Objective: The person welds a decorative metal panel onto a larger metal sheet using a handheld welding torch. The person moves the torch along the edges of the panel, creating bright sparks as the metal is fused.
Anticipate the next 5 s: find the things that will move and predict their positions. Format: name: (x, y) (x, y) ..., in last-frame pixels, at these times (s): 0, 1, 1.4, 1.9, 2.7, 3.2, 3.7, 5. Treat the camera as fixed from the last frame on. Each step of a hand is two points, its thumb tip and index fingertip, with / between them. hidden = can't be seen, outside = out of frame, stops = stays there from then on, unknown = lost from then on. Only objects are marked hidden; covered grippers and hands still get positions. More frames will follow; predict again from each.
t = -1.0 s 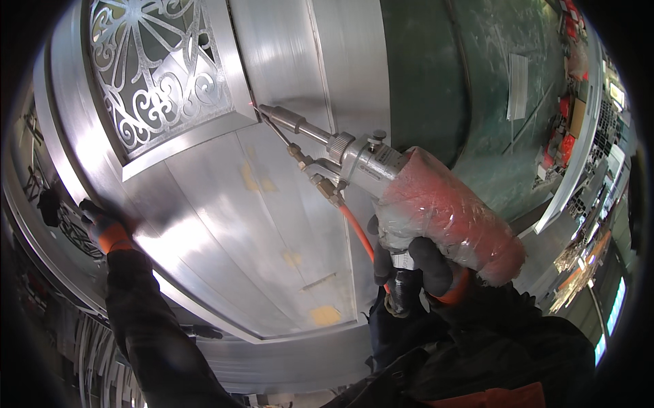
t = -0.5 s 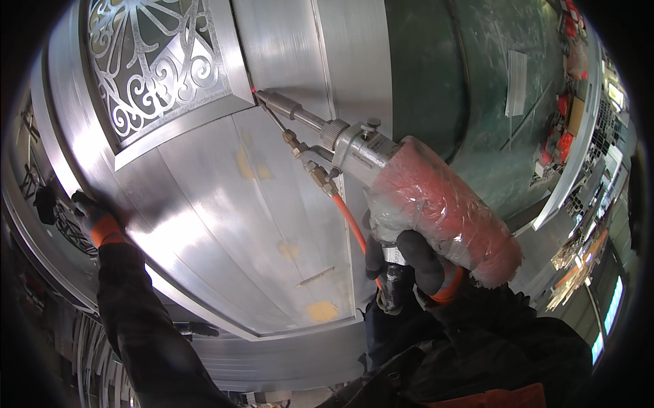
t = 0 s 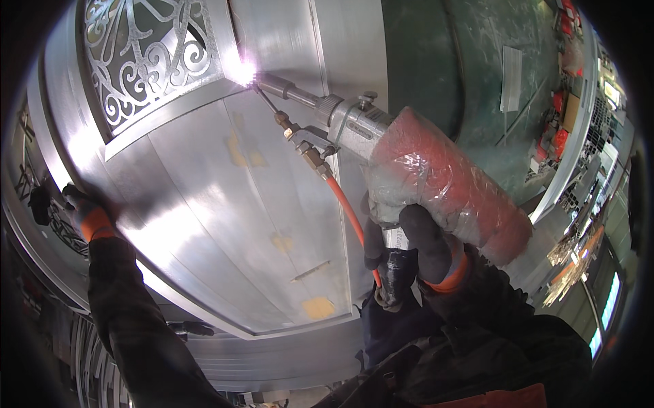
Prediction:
handheld laser welding torch with red wrap: (394, 157) (439, 155) (408, 105) (394, 70) (383, 2) outside outside (388, 32)
right hand: (427, 221)/(380, 230) (448, 216)/(390, 198) (442, 178)/(382, 168) (422, 128)/(358, 139) (406, 46)/(339, 75) (395, 36)/(361, 96) (411, 58)/(359, 66) (405, 90)/(373, 158)

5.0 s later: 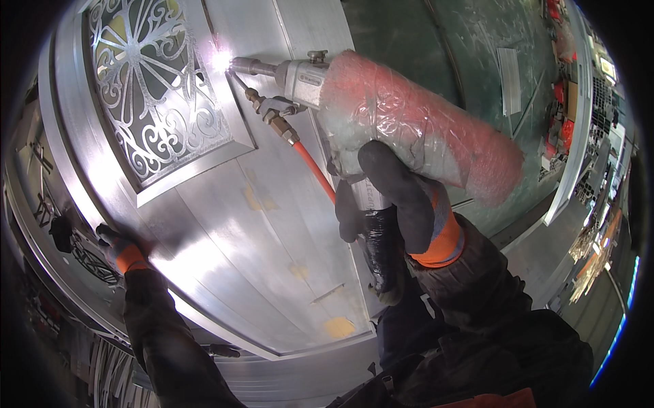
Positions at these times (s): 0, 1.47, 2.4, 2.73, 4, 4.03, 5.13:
handheld laser welding torch with red wrap: (353, 102) (368, 149) (373, 174) (396, 195) (423, 171) (425, 174) (300, 300)
left hand: (98, 225)/(104, 234) (98, 226)/(104, 232) (97, 224)/(103, 232) (97, 225)/(103, 233) (105, 225)/(108, 235) (106, 225)/(108, 235) (106, 213)/(115, 224)
right hand: (366, 157)/(354, 206) (375, 207)/(363, 226) (385, 227)/(372, 243) (417, 250)/(379, 235) (424, 235)/(385, 199) (424, 238)/(387, 202) (324, 343)/(284, 303)

